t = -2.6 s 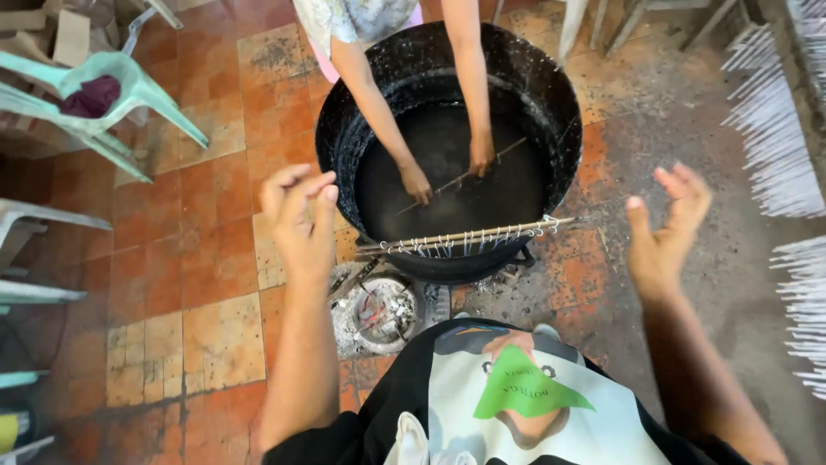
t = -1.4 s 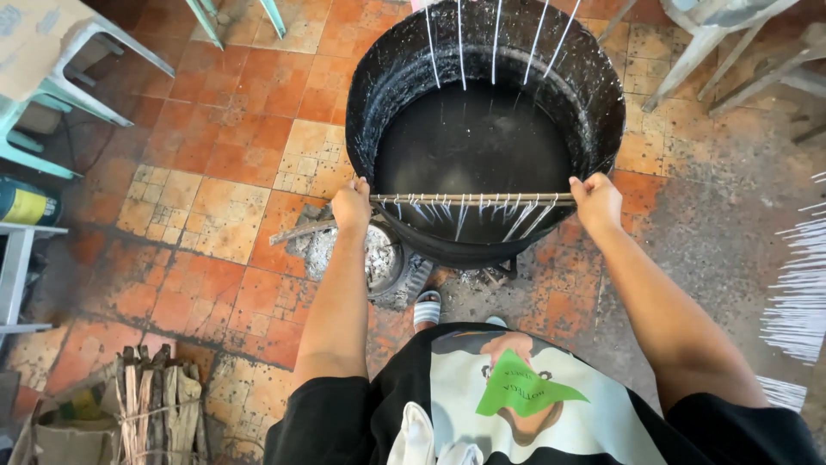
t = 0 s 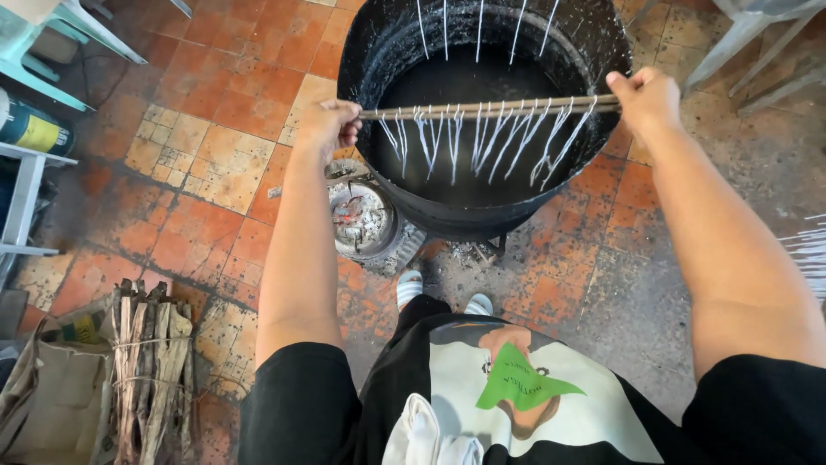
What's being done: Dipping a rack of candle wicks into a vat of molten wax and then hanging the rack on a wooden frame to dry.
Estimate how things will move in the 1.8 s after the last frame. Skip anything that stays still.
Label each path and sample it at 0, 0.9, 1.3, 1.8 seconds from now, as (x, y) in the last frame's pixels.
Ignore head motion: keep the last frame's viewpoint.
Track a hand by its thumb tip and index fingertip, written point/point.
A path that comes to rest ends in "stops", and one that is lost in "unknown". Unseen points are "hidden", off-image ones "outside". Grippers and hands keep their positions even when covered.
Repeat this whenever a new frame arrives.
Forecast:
wooden stick with hanging white wicks: (480, 108) (469, 176) (467, 180) (480, 174)
wooden stick with hanging white wicks: (480, 114) (468, 180) stops
left hand: (357, 110)/(362, 112) (369, 175)/(368, 174) (391, 147)/(391, 148) (477, 173)/(481, 174)
right hand: (613, 77)/(621, 95) (578, 153)/(595, 165) (495, 197)/(521, 151) (447, 212)/(483, 175)

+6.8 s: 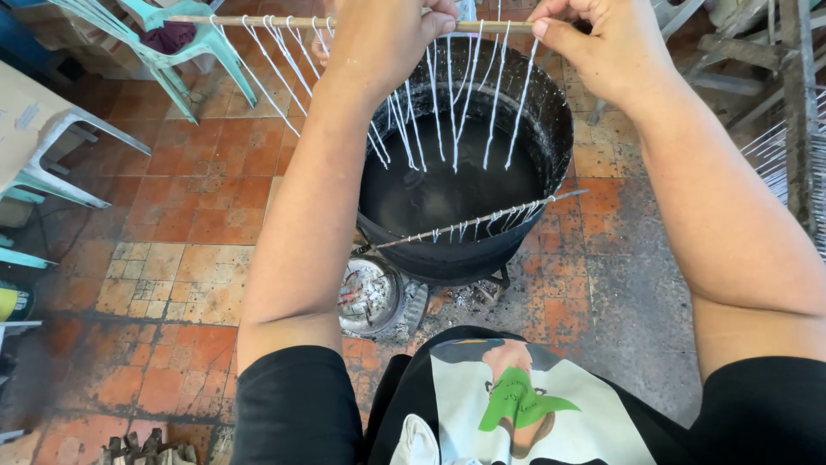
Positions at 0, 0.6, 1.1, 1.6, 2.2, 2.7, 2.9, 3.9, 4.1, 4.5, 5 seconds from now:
wooden stick with hanging white wicks: (361, 23) (364, 13) outside (391, 33) (401, 51) (400, 55) (401, 56) (398, 50) (399, 45) (397, 20) (411, 53)
left hand: (447, 21)/(444, 32) (470, 84)/(476, 59) (455, 183)/(466, 158) (417, 110)/(416, 55) (407, 108)/(409, 47) (421, 110)/(425, 51) (425, 111)/(430, 53) (404, 119)/(406, 76) (415, 153)/(417, 115) (415, 195)/(423, 175) (371, 123)/(366, 63)
right hand: (538, 24)/(535, 30) (550, 14)/(565, 14) (556, 0)/outside (562, 36)/(560, 40) (565, 55)/(563, 59) (565, 59)/(562, 62) (564, 61)/(563, 64) (563, 54)/(559, 54) (564, 46)/(562, 45) (576, 25)/(575, 22) (570, 52)/(568, 50)

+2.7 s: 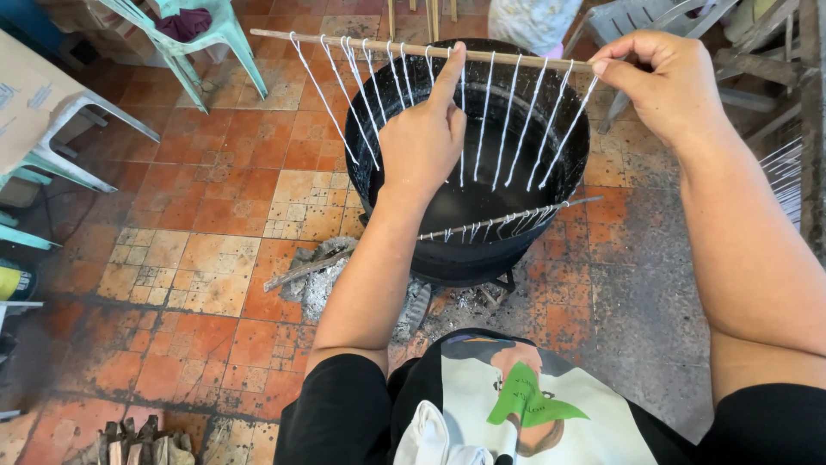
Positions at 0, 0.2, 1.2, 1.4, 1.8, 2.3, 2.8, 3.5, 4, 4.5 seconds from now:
wooden stick with hanging white wicks: (429, 52) (429, 53) (427, 47) (428, 42) (427, 17) (439, 51) (434, 66) (443, 61) (448, 61) (451, 61)
left hand: (446, 109)/(455, 50) (450, 110)/(460, 51) (427, 117)/(433, 74) (435, 151)/(439, 114) (431, 194)/(440, 174) (395, 119)/(395, 58) (400, 116)/(407, 55) (326, 103)/(309, 44) (340, 107)/(331, 48) (349, 111)/(345, 47)
right hand: (596, 64)/(592, 67) (595, 66)/(594, 69) (593, 59)/(590, 58) (595, 50)/(593, 50) (609, 30)/(608, 28) (600, 57)/(599, 55) (591, 67)/(589, 67) (596, 67)/(595, 61) (604, 69)/(605, 62) (607, 68)/(607, 61)

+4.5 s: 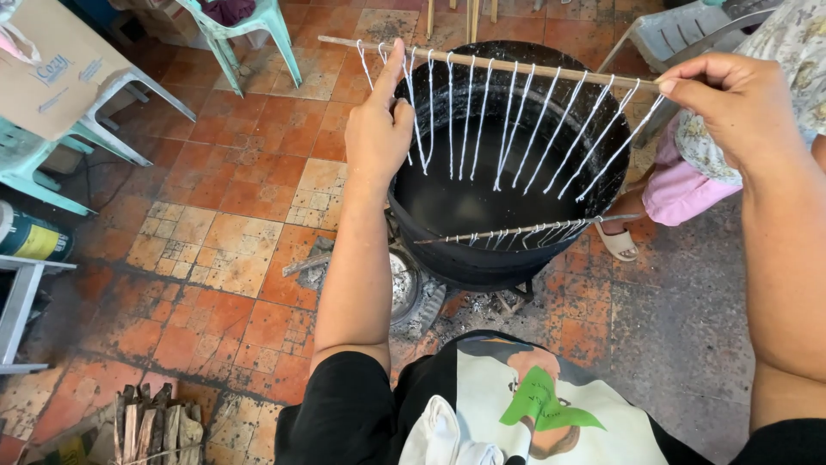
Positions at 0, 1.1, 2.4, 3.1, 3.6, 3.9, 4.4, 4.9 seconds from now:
wooden stick with hanging white wicks: (497, 65) (498, 22) outside (502, 5) (496, 11) (485, 39) (485, 44) (499, 44)
left hand: (391, 108)/(393, 44) (396, 136)/(403, 105) (429, 186)/(438, 169) (484, 141)/(502, 102) (466, 166)/(483, 149) (447, 98)/(465, 32) (437, 98)/(450, 38) (365, 85)/(370, 18)
right hand: (663, 84)/(663, 76) (678, 37)/(680, 31) (731, 9)/(739, 6) (687, 32)/(700, 26) (681, 32)/(683, 27) (665, 54)/(665, 48) (662, 61)/(664, 53) (675, 63)/(677, 54)

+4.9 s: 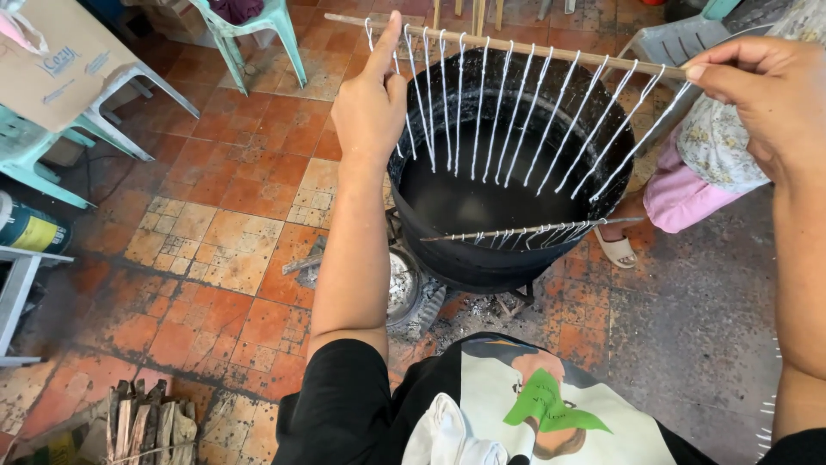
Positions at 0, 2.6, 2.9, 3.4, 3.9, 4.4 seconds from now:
wooden stick with hanging white wicks: (514, 46) outside outside outside outside outside
left hand: (381, 82)/(390, 16) outside outside outside outside outside
right hand: (687, 70)/(690, 61) outside outside outside outside outside

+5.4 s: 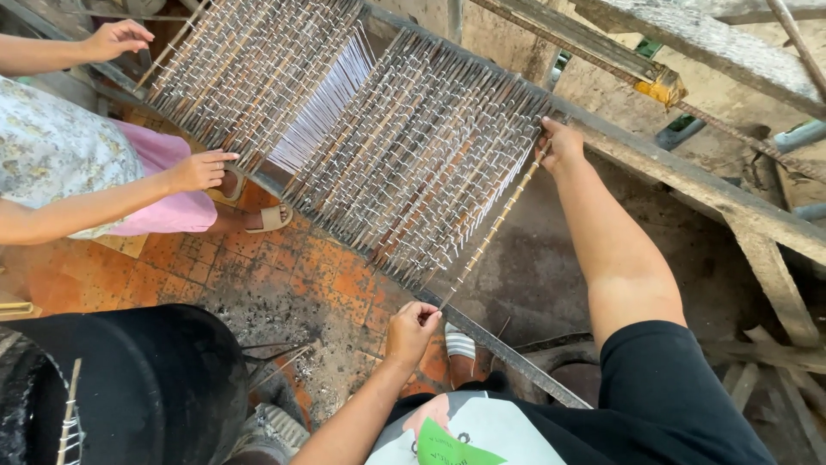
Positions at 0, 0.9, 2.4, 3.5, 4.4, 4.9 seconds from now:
wooden stick with hanging white wicks: (497, 222) (496, 221) (500, 212) (494, 209) (486, 203) (486, 203)
left hand: (438, 316)/(435, 313) (438, 312)/(436, 315) (437, 308)/(435, 311) (423, 304)/(421, 310) (393, 322)/(391, 328) (283, 400)/(291, 408)
right hand: (544, 114)/(548, 127) (544, 118)/(546, 125) (560, 128)/(550, 125) (552, 126)/(550, 131) (609, 139)/(610, 145) (456, 174)/(462, 196)

